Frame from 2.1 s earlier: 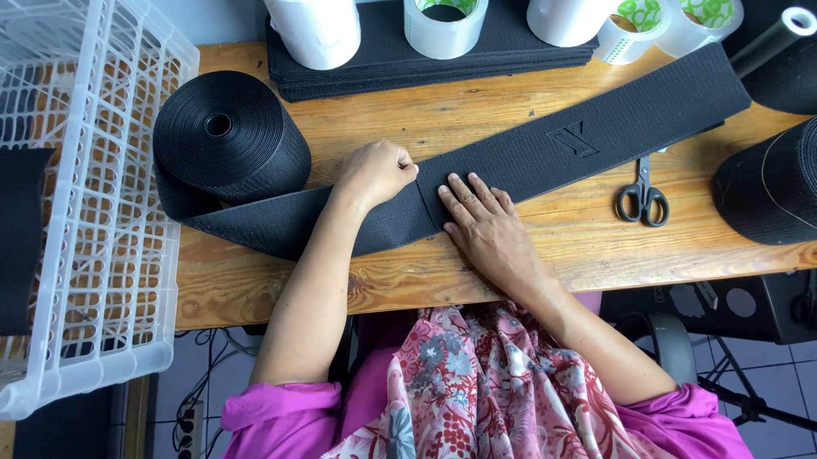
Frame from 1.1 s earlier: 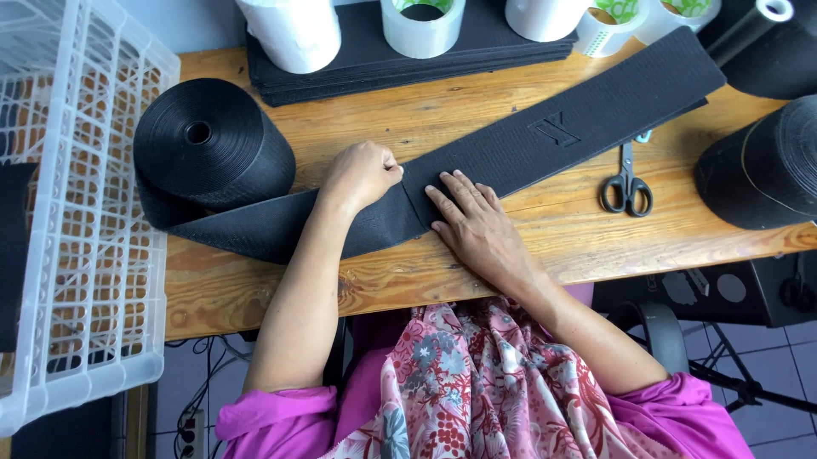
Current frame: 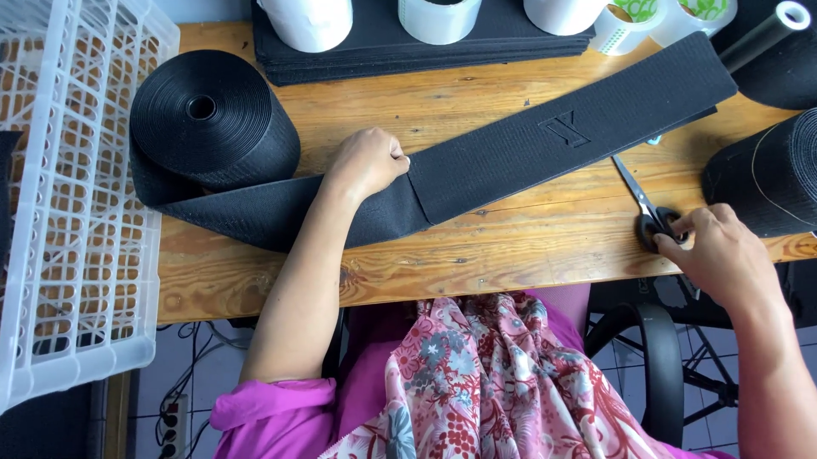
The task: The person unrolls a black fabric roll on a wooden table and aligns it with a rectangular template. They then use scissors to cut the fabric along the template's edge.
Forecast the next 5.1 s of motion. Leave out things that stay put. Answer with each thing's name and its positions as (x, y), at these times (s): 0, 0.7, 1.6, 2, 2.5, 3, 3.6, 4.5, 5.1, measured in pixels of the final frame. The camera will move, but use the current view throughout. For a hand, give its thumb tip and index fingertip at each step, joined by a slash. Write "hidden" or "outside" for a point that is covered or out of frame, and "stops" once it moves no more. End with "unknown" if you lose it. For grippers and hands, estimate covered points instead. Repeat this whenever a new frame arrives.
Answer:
black-handled scissors: (648, 212) (546, 311) (463, 274) (464, 267) (458, 262) (461, 261) stops
left hand: (402, 162)/(386, 178) (405, 163)/(399, 171) (406, 165)/(402, 168) (412, 165)/(405, 167) (415, 162)/(409, 165) stops
right hand: (659, 243)/(679, 230) (584, 338)/(547, 359) (474, 278)/(468, 318) (475, 269)/(470, 312) (464, 272)/(465, 311) (471, 266)/(476, 314) (467, 258)/(469, 304) stops

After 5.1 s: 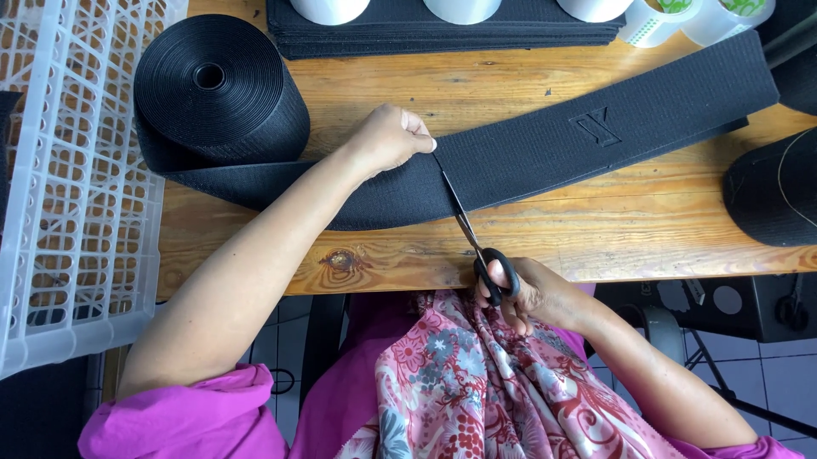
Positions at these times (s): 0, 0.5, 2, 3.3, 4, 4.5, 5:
black-handled scissors: (481, 254) (481, 254) (481, 246) (482, 247) (485, 247) (486, 238) (484, 237)
right hand: (481, 257)/(483, 299) (481, 256)/(483, 297) (478, 246)/(480, 289) (476, 243)/(481, 293) (482, 248)/(490, 287) (481, 235)/(493, 289) (477, 232)/(489, 288)

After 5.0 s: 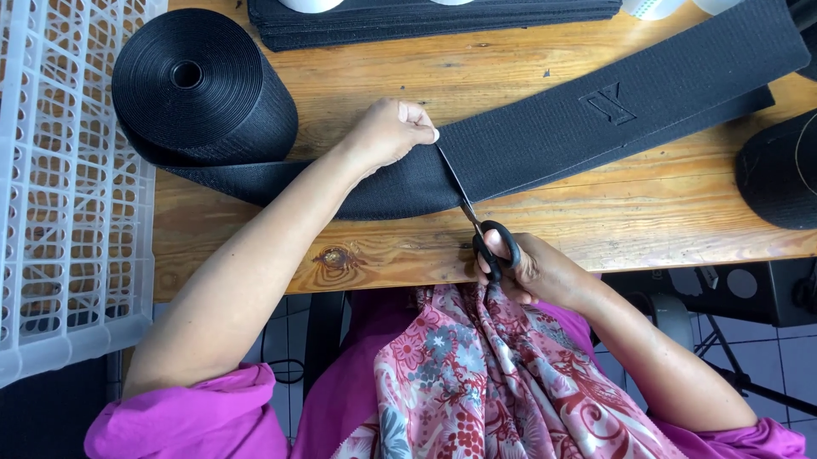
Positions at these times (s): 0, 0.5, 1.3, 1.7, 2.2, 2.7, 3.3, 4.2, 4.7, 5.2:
left hand: (437, 139)/(432, 141) (438, 139)/(433, 143) (437, 141)/(433, 145) (439, 144)/(437, 146) (437, 142)/(434, 146) (432, 143)/(424, 155) (421, 150)/(420, 151) (428, 137)/(425, 146) stops
right hand: (473, 225)/(489, 283) (483, 229)/(489, 274) (477, 218)/(488, 273) (479, 224)/(486, 272) (477, 225)/(486, 270) (475, 227)/(483, 271) (480, 224)/(482, 271) (476, 226)/(482, 272) (480, 225)/(482, 271) (476, 220)/(473, 270)

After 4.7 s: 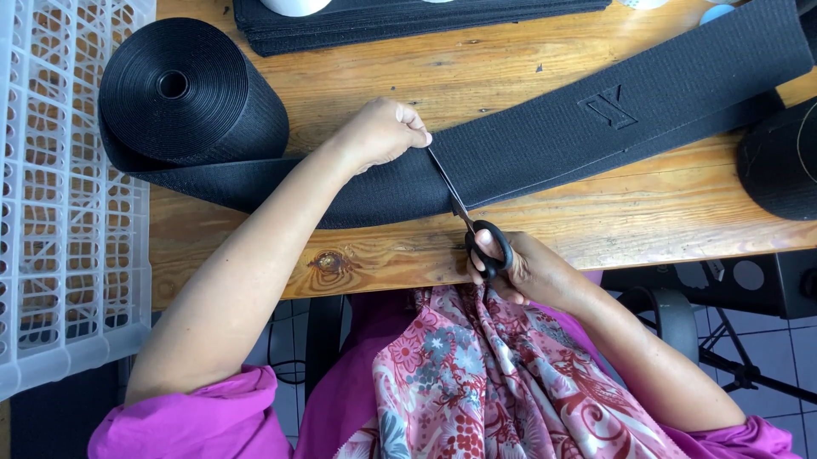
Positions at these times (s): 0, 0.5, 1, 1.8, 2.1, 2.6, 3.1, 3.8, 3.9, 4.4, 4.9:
black-handled scissors: (472, 228) (468, 226) (468, 227) (465, 218) (463, 216) (460, 212) (460, 213) (459, 214) (459, 213) stops
left hand: (426, 146)/(427, 146) (425, 144)/(426, 143) (433, 137)/(428, 143) (431, 137)/(424, 147) (431, 133)/(422, 145) (431, 133)/(425, 144) (431, 132)/(423, 145) (418, 141)/(414, 137) (419, 140)/(418, 125) stops
right hand: (476, 228)/(480, 273) (472, 222)/(471, 273) (473, 225)/(470, 274) (472, 210)/(467, 263) (463, 206)/(468, 261) (452, 206)/(461, 262) (447, 210)/(465, 263) (451, 215)/(465, 259) (462, 219)/(465, 258) (471, 218)/(471, 257) (472, 220)/(471, 258)

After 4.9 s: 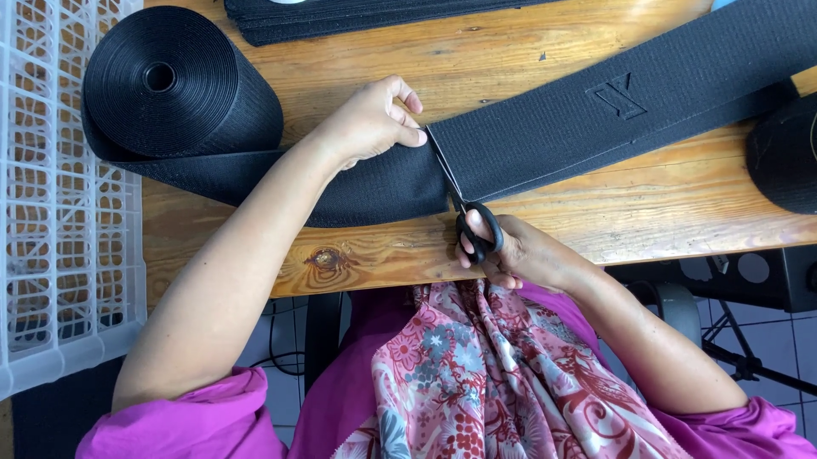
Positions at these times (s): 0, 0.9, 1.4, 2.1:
left hand: (423, 140)/(418, 113) (420, 142)/(407, 112) (419, 143)/(404, 112) (420, 142)/(400, 113)
right hand: (471, 216)/(470, 255) (460, 199)/(457, 244) (455, 203)/(455, 251) (456, 208)/(460, 247)

